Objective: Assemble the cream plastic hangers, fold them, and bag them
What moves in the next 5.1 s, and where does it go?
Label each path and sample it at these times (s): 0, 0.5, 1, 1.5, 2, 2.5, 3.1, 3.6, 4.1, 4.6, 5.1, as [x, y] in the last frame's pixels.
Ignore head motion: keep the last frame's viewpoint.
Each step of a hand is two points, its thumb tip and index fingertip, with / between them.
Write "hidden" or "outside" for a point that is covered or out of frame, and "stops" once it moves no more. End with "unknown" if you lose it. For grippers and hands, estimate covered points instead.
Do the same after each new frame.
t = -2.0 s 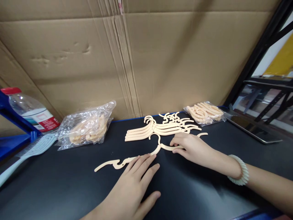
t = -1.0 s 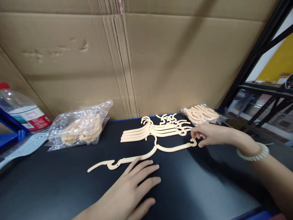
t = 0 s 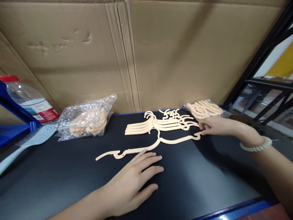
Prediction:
cream plastic hanger: [153, 126] [153, 126] [153, 126] [153, 126] [153, 126] [153, 126] [153, 127] [166, 111] [174, 123] [176, 125] [172, 132]
small cream hanger end piece: [176, 112] [176, 112] [175, 113] [175, 114] [178, 105] [134, 148] [105, 132] [98, 127] [110, 128] [114, 129] [115, 132]
left hand: [154, 185]/[165, 171] [151, 184]/[165, 178] [151, 185]/[163, 181] [150, 187]/[163, 182] [153, 185]/[166, 179] [144, 151]/[146, 151] [120, 130]/[119, 134] [116, 129]/[115, 129] [125, 136]/[122, 138] [127, 138]/[125, 138] [131, 143]/[122, 143]
right hand: [203, 131]/[203, 132] [187, 116]/[186, 117] unknown

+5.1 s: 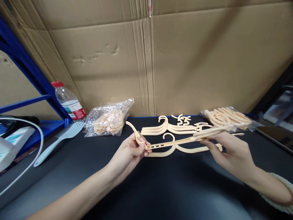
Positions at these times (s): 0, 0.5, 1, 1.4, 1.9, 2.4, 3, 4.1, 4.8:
cream plastic hanger: [192, 139] [193, 131] [193, 119] [178, 136] [177, 148] [177, 146] [177, 147] [176, 148] [175, 149]
small cream hanger end piece: [137, 133] [130, 137] [133, 130] [131, 163] [130, 161] [130, 158] hidden [133, 154] hidden
left hand: [151, 145]/[142, 144] [150, 144]/[140, 145] [158, 149]/[153, 151] [169, 192]/[191, 190] [171, 193]/[178, 184] [172, 189]/[176, 173] [152, 161]/[156, 151] [136, 156]/[142, 152] [143, 146]/[149, 145]
right hand: [205, 139]/[200, 140] [207, 142]/[198, 138] [206, 136]/[199, 130] [196, 147]/[188, 147] [197, 155]/[194, 158] [196, 153]/[190, 148] [198, 151]/[194, 153] [206, 154]/[201, 151] [203, 134]/[204, 134]

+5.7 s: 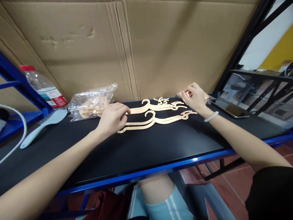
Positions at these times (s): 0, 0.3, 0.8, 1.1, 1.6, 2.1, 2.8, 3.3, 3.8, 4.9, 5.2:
cream plastic hanger: [150, 108] [150, 108] [150, 108] [150, 108] [150, 108] [150, 108] [150, 108] [148, 109] [155, 97] [165, 108] [164, 109]
small cream hanger end piece: [157, 100] [157, 100] [157, 100] [157, 100] [159, 99] [164, 86] [127, 118] [120, 112] [113, 117] [121, 115] [121, 117]
left hand: [124, 115]/[130, 115] [126, 117]/[132, 118] [142, 134]/[149, 136] [149, 143]/[156, 144] [147, 142]/[155, 143] [148, 142]/[155, 143] [139, 115]/[139, 122] [130, 108]/[131, 114] [133, 113]/[130, 112] [134, 119]/[130, 121] [134, 121]/[129, 123]
right hand: [183, 92]/[184, 96] [181, 91]/[181, 96] [174, 97]/[171, 98] [166, 97]/[166, 98] [165, 98]/[165, 98] [166, 80]/[166, 82] [147, 113]/[147, 116] [159, 109]/[159, 110] [168, 102]/[166, 100] [172, 109]/[169, 108] [171, 110]/[168, 109]

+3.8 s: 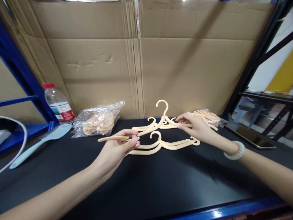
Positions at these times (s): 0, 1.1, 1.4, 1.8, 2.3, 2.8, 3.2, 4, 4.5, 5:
cream plastic hanger: [164, 117] [176, 132] [174, 133] [175, 132] [174, 135] [173, 132] [170, 128] [163, 133] [163, 149] [162, 143]
small cream hanger end piece: [118, 139] [127, 137] [127, 139] [127, 138] [126, 140] [123, 139] [119, 140] [117, 161] [116, 156] [119, 151]
left hand: [141, 138]/[137, 135] [141, 145]/[136, 147] [140, 147]/[135, 149] [139, 146]/[133, 147] [138, 153]/[134, 150] [136, 154]/[130, 147] [137, 145]/[129, 145] [143, 174]/[160, 175] [140, 164]/[151, 165] [141, 163]/[152, 154]
right hand: [178, 125]/[176, 123] [183, 133]/[180, 133] [183, 135]/[179, 134] [183, 134]/[179, 133] [183, 136]/[179, 135] [183, 138]/[178, 136] [184, 139]/[178, 136] [180, 143]/[174, 141] [183, 155]/[180, 156] [183, 148]/[178, 147]

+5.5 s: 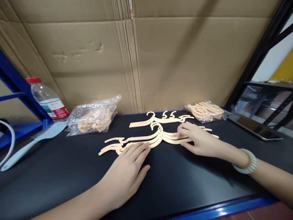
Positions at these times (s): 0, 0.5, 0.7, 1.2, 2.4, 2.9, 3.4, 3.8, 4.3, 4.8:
left hand: [147, 165]/[153, 150] [148, 165]/[153, 149] [147, 165]/[154, 150] [146, 163]/[152, 148] [137, 147]/[143, 139] [144, 166]/[155, 167] stops
right hand: [185, 141]/[180, 141] [185, 141]/[181, 140] [185, 141]/[180, 139] [185, 141]/[180, 138] [188, 129]/[186, 127] [189, 125]/[187, 127] [192, 118]/[193, 122] [196, 114]/[195, 118] [194, 116]/[194, 121] [190, 120]/[187, 122]

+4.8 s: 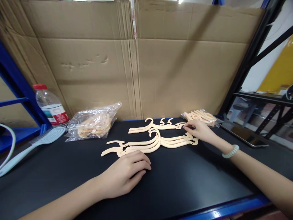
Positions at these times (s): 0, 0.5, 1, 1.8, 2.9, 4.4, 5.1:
cream plastic hanger: [152, 126] [152, 126] [152, 126] [152, 126] [158, 114] [170, 130] [163, 128]
small cream hanger end piece: [170, 121] [170, 121] [171, 118] [128, 146] [105, 142] [115, 140] [112, 141]
left hand: [144, 170]/[153, 173] [143, 173]/[153, 174] [142, 174]/[151, 175] [138, 146]/[138, 154] [128, 137]/[122, 141] [131, 145]/[126, 147] [130, 144]/[121, 146]
right hand: [186, 127]/[183, 129] [172, 122]/[166, 124] [169, 120]/[168, 121] [153, 132]/[154, 135] [171, 121]/[170, 119] [181, 134]/[177, 131] [179, 137]/[175, 136]

